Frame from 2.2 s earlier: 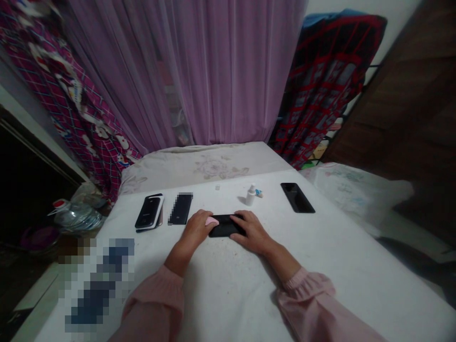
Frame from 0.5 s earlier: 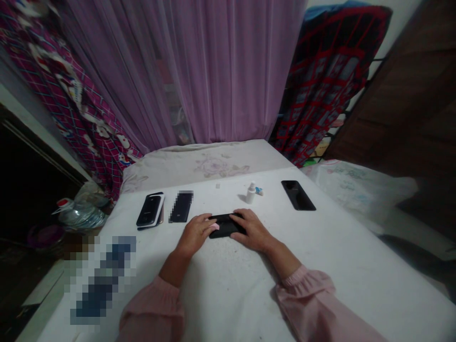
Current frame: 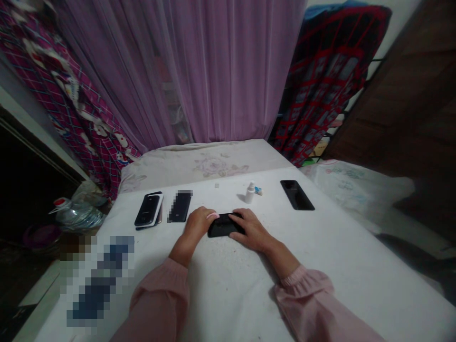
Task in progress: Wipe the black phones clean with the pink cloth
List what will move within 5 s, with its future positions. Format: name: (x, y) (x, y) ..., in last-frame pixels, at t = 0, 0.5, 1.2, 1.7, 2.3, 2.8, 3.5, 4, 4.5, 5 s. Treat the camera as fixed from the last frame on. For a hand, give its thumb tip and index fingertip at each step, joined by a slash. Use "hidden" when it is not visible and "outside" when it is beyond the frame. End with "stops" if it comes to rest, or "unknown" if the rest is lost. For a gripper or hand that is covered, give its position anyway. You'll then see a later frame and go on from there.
pink cloth: (213, 216) (215, 225) (211, 216) (210, 225) (210, 217) (207, 225) (209, 216) (210, 226) (213, 216) (213, 221)
left hand: (216, 215)/(217, 217) (217, 224)/(218, 223) (215, 216)/(214, 216) (213, 225)/(214, 226) (213, 217)/(212, 216) (212, 227)/(212, 225) (214, 217)/(212, 217) (214, 227)/(213, 226) (217, 217)/(215, 217) (219, 225)/(217, 223)

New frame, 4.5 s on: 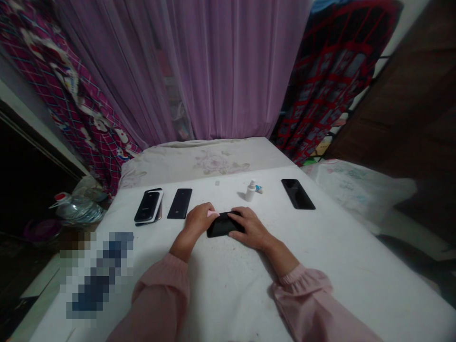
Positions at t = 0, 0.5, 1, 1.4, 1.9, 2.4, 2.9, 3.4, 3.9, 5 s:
pink cloth: (212, 213) (213, 219) (215, 217) (215, 214) (214, 218) (214, 216) (214, 219) (214, 223) (214, 218) (217, 217)
left hand: (217, 214)/(214, 214) (218, 222)/(217, 221) (220, 219)/(217, 219) (220, 216)/(217, 216) (220, 222)/(217, 221) (220, 219)/(217, 219) (220, 221)/(217, 221) (222, 226)/(218, 225) (219, 217)/(217, 218) (222, 216)/(220, 217)
right hand: (229, 234)/(226, 215) (229, 234)/(226, 215) (229, 234)/(226, 216) (229, 236)/(227, 212) (231, 224)/(231, 209) (231, 222)/(229, 211) (231, 220)/(229, 212) stops

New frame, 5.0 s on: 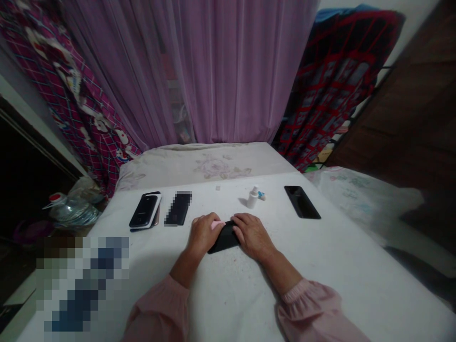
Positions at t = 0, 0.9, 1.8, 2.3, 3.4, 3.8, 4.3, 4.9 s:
pink cloth: (217, 224) (217, 224) (215, 222) (211, 228) (209, 227) (213, 223) (209, 233) (212, 222)
left hand: (222, 224)/(220, 224) (221, 223)/(220, 224) (219, 221)/(217, 221) (217, 231)/(216, 230) (215, 230)/(215, 229) (218, 222)/(217, 223) (215, 239)/(214, 236) (217, 223)/(216, 222)
right hand: (234, 226)/(229, 219) (238, 247)/(237, 219) (231, 246)/(231, 220) stops

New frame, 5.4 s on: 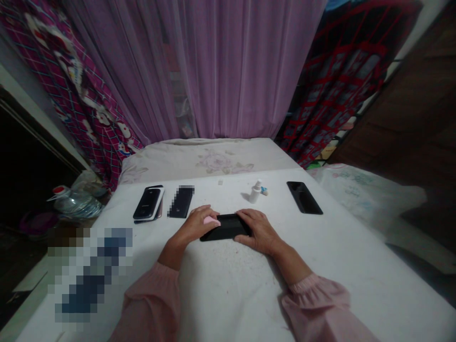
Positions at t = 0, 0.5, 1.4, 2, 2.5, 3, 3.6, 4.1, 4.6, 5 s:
pink cloth: (211, 220) (213, 216) (209, 216) (208, 214) (206, 210) (212, 217) (208, 210) (208, 212) (207, 222) (208, 213)
left hand: (218, 223)/(217, 221) (219, 216)/(218, 216) (215, 215)/(213, 216) (212, 213)/(212, 211) (210, 208)/(209, 209) (215, 216)/(213, 217) (211, 209)/(211, 209) (213, 210)/(211, 210) (213, 224)/(210, 223) (213, 212)/(212, 212)
right hand: (233, 238)/(235, 213) (233, 239)/(234, 214) (234, 238)/(234, 214) (233, 233)/(238, 212) (234, 233)/(238, 213) (234, 231)/(240, 211) (235, 231)/(241, 211) stops

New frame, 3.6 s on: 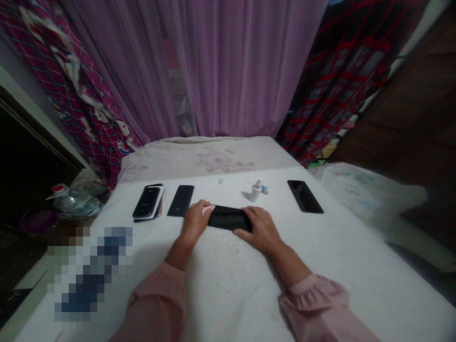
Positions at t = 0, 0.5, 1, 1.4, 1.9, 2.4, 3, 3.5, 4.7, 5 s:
pink cloth: (208, 209) (208, 210) (207, 221) (208, 211) (207, 213) (208, 222) (208, 213) (210, 220) (210, 225) (211, 217)
left hand: (211, 207)/(211, 207) (213, 209)/(211, 209) (213, 223)/(210, 221) (214, 210)/(212, 210) (214, 213)/(212, 213) (214, 227)/(212, 224) (215, 213)/(213, 214) (216, 223)/(213, 221) (217, 230)/(213, 228) (216, 217)/(213, 219)

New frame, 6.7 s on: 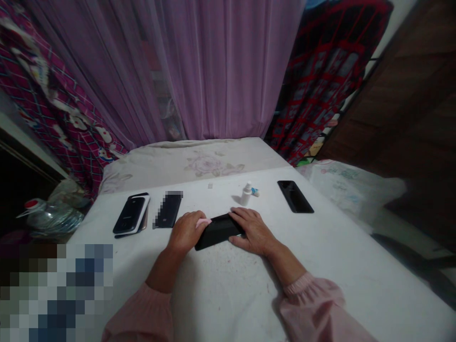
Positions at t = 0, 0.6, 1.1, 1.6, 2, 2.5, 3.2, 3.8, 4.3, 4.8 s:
pink cloth: (203, 221) (207, 234) (205, 221) (209, 233) (208, 225) (206, 221) (208, 231) (205, 221) (209, 235) (207, 223)
left hand: (209, 220)/(206, 223) (212, 235)/(210, 234) (210, 219)/(208, 222) (213, 233)/(211, 232) (212, 224)/(210, 227) (210, 219)/(208, 222) (213, 232)/(210, 231) (209, 219)/(208, 222) (215, 238)/(211, 236) (211, 222)/(209, 224)

